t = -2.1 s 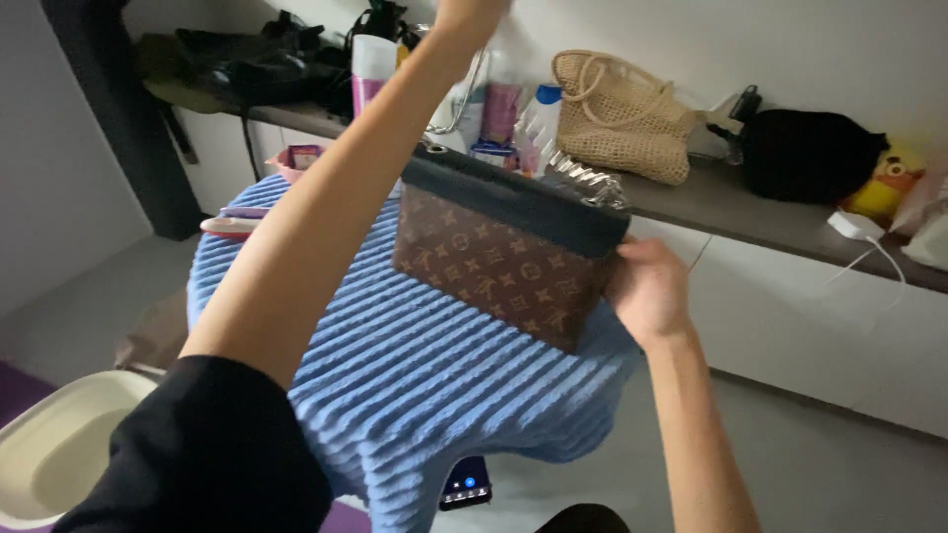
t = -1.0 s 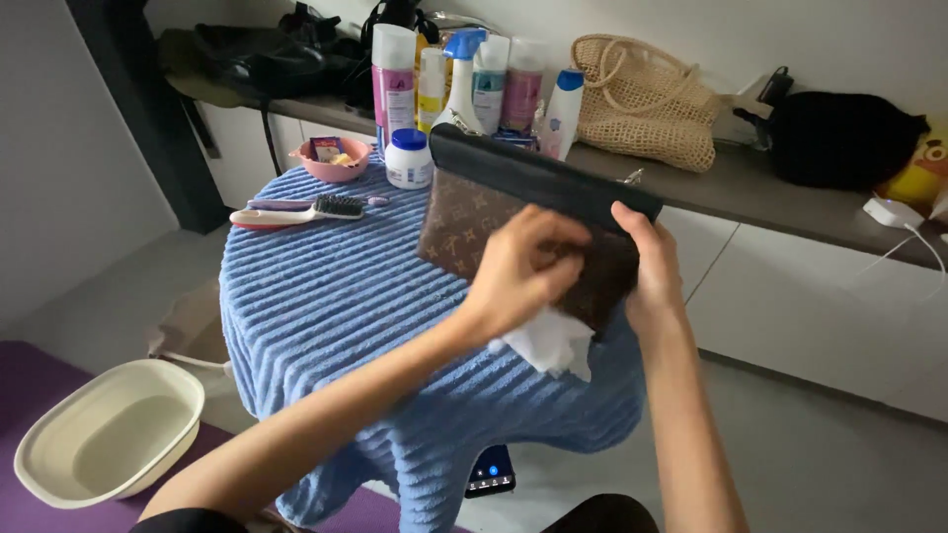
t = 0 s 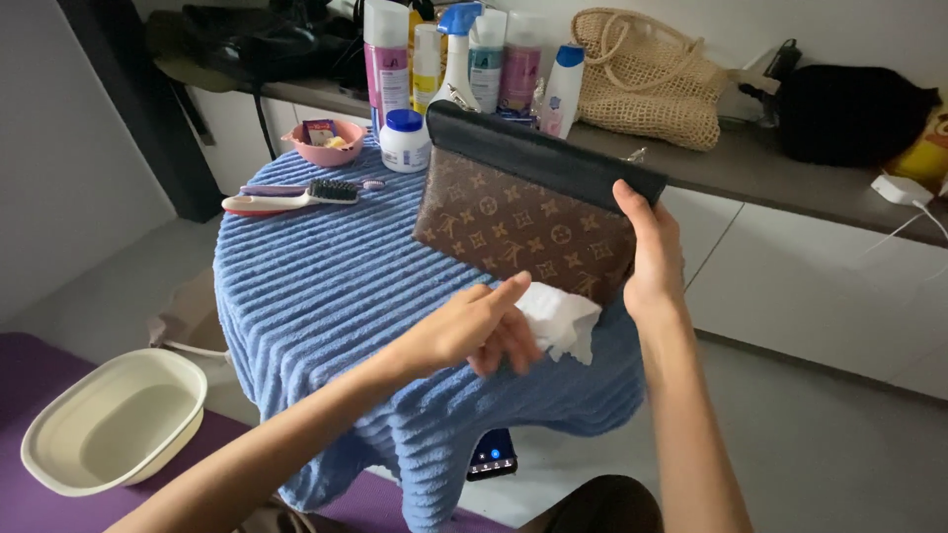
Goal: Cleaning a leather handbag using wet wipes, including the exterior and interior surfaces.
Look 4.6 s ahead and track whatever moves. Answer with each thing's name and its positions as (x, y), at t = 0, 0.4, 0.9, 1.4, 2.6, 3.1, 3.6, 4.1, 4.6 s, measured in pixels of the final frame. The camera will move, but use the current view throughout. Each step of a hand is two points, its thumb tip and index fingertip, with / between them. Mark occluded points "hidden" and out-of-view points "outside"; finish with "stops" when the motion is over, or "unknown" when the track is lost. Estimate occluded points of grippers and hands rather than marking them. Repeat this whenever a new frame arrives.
brown and black monogram handbag: (533, 207) (536, 215) (523, 197) (551, 215) (557, 230) (557, 224) (559, 229) (567, 230) (571, 244)
white wet wipe: (557, 320) (541, 318) (568, 245) (488, 190) (480, 220) (540, 284) (488, 237) (471, 167) (559, 193)
left hand: (530, 276)/(537, 355) (520, 287)/(525, 302) (620, 326)/(600, 313) (548, 230)/(532, 217) (523, 223)/(480, 208) (604, 339)/(577, 287) (541, 279)/(503, 246) (510, 190)/(502, 177) (577, 238)/(586, 214)
right hand: (597, 169)/(614, 174) (611, 190)/(609, 188) (671, 201)/(612, 185) (607, 179)/(603, 188) (629, 193)/(636, 220) (637, 215)/(621, 219) (636, 199)/(629, 225) (651, 188)/(634, 216) (664, 191)/(625, 215)

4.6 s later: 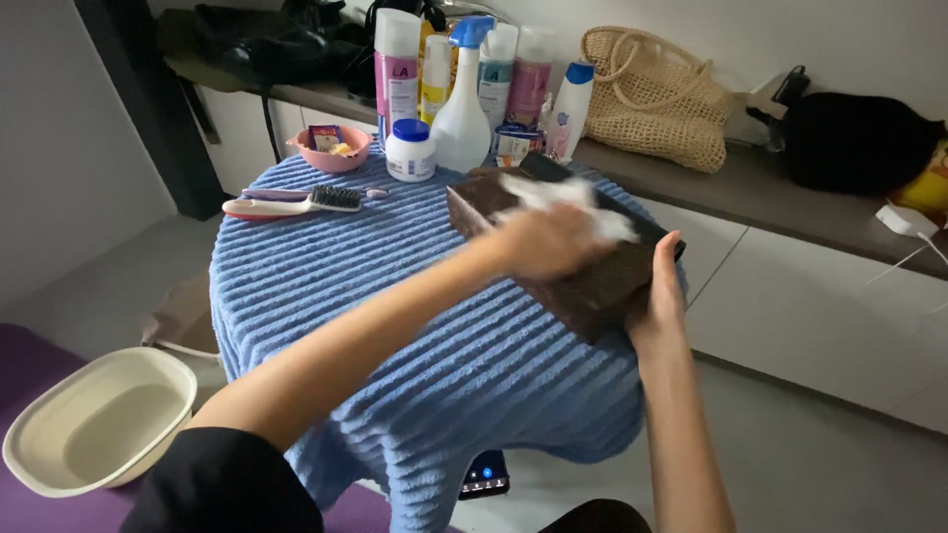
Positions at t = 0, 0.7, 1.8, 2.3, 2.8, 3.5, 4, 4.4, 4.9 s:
brown and black monogram handbag: (578, 259) (548, 233) (558, 246) (536, 224) (503, 212) (521, 223) (557, 244) (556, 213) (581, 247)
white wet wipe: (566, 207) (618, 268) (483, 181) (451, 117) (606, 257) (540, 166) (475, 125) (570, 269) (534, 221)
left hand: (583, 253)/(592, 230) (631, 311)/(653, 276) (460, 198)/(467, 180) (426, 128)/(432, 120) (621, 336)/(650, 266) (571, 226)/(604, 168) (501, 131)/(475, 120) (606, 297)/(619, 254) (545, 257)/(546, 256)
right hand: (675, 212)/(633, 232) (674, 245)/(630, 253) (582, 319)/(599, 307) (619, 270)/(611, 248) (604, 269)/(633, 239) (625, 224)/(630, 194) (640, 213)/(673, 173) (637, 247)/(645, 215) (610, 233)/(645, 177)

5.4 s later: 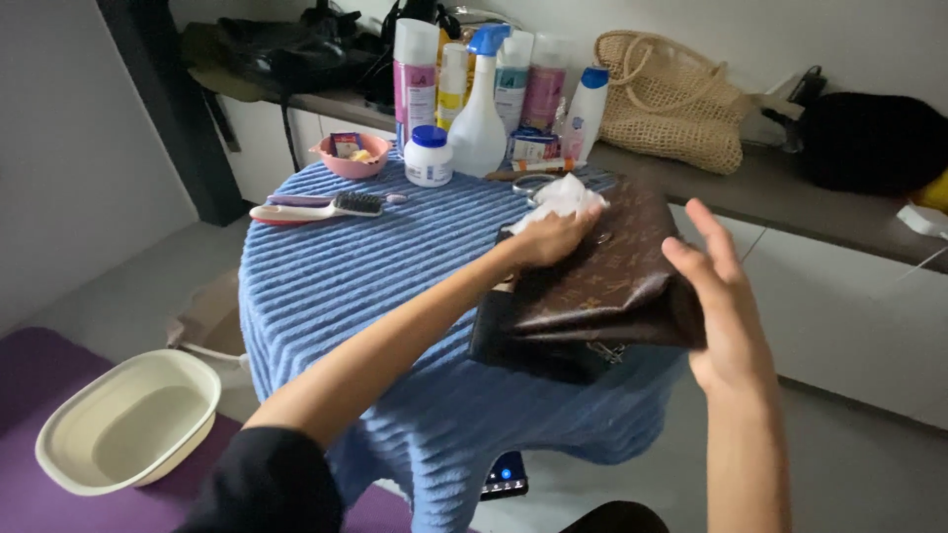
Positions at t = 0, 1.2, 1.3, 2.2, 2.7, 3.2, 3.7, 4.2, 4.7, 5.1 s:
brown and black monogram handbag: (595, 278) (575, 269) (574, 270) (594, 262) (544, 240) (504, 246) (492, 239) (501, 221) stops
white wet wipe: (563, 203) (636, 329) (637, 323) (539, 317) (479, 317) (384, 272) (417, 240) (410, 250) (405, 198) (414, 252)
left hand: (588, 228)/(602, 204) (601, 363)/(621, 320) (603, 333)/(633, 281) (509, 337)/(512, 316) (464, 325)/(444, 323) (401, 280)/(405, 272) (391, 257)/(392, 198) (408, 264)/(378, 254) (396, 192)/(395, 171) (391, 260)/(381, 268)
right hand: (671, 241)/(687, 197) (669, 274)/(669, 277) (671, 275)/(672, 246) (624, 245)/(675, 202) (602, 199)/(577, 171) (460, 221)/(461, 169) (435, 158)/(461, 163) (406, 118)/(456, 154) (413, 114)/(457, 154) (472, 98)/(481, 56)

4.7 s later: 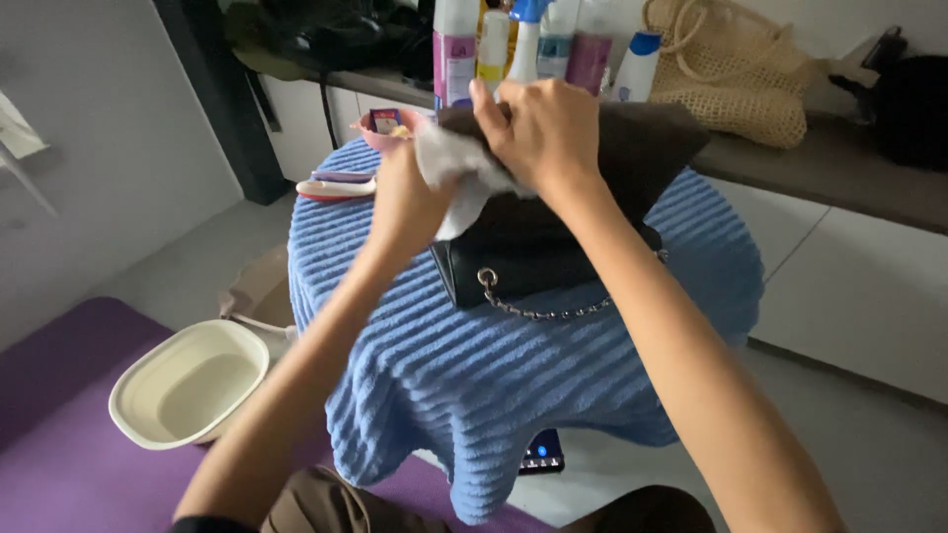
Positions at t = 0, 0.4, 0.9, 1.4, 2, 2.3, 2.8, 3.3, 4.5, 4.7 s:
brown and black monogram handbag: (563, 201) (556, 198) (583, 198) (665, 206) (660, 299) (656, 303) (659, 305) (654, 297) (577, 244) (595, 246)
white wet wipe: (459, 175) (464, 230) (456, 227) (565, 116) (604, 186) (597, 185) (598, 190) (581, 127) (630, 290) (597, 260)
left hand: (451, 169)/(449, 147) (441, 237)/(431, 245) (445, 234)/(448, 225) (567, 138)/(581, 110) (594, 197)/(566, 215) (583, 198)/(569, 206) (579, 205)/(567, 209) (533, 147)/(566, 125) (604, 287)/(619, 268) (577, 260)/(568, 266)
right hand: (472, 87)/(513, 129) (535, 68)/(546, 24) (718, 175)/(687, 153) (738, 276)/(848, 204) (852, 334)/(815, 310) (637, 259)/(634, 240) (686, 222)/(694, 226) (907, 365)/(863, 325) (714, 303)/(702, 260) (669, 329)/(677, 211)

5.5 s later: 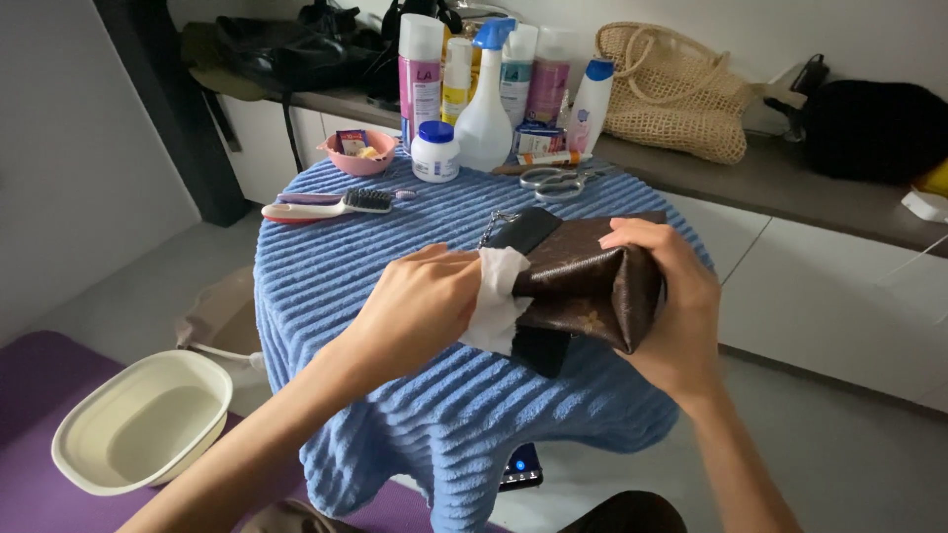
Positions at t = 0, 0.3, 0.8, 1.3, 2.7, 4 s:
white wet wipe: (496, 299) (512, 284) (560, 293) (521, 291) (501, 323) (601, 330)
left hand: (468, 288)/(481, 288) (490, 271)/(496, 275) (515, 282)/(534, 284) (515, 319)/(532, 266) (454, 332)/(528, 311) (591, 325)/(602, 320)
right hand: (583, 290)/(602, 248) (596, 292)/(610, 239) (596, 298)/(606, 251) (605, 295)/(616, 252) (612, 313)/(632, 230) (603, 328)/(613, 252)

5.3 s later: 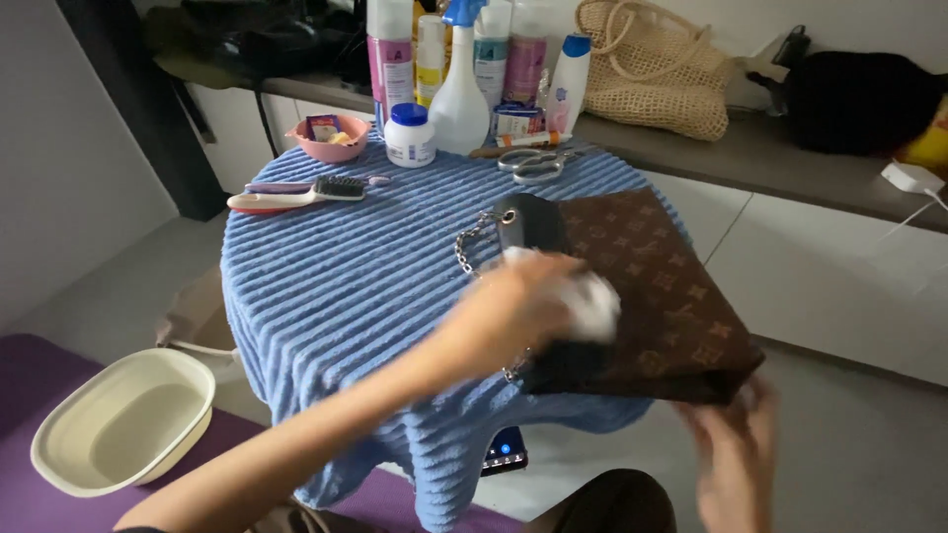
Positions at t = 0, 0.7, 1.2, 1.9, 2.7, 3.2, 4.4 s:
brown and black monogram handbag: (622, 296) (621, 296) (618, 264) (603, 179) (505, 252) (505, 285) (512, 281)
white wet wipe: (581, 299) (607, 253) (518, 192) (424, 159) (358, 163) (373, 182) (401, 303)
left hand: (549, 321)/(567, 319) (600, 269)/(606, 237) (502, 201)/(512, 212) (438, 175)/(431, 188) (380, 174)/(380, 193) (372, 194)/(355, 195) (376, 306)/(396, 287)
right hand: (691, 399)/(737, 365) (704, 348)/(707, 328) (692, 303)/(748, 265) (742, 244)/(774, 205) (628, 190)/(627, 184) (618, 236)/(653, 206) (584, 402)/(526, 375)

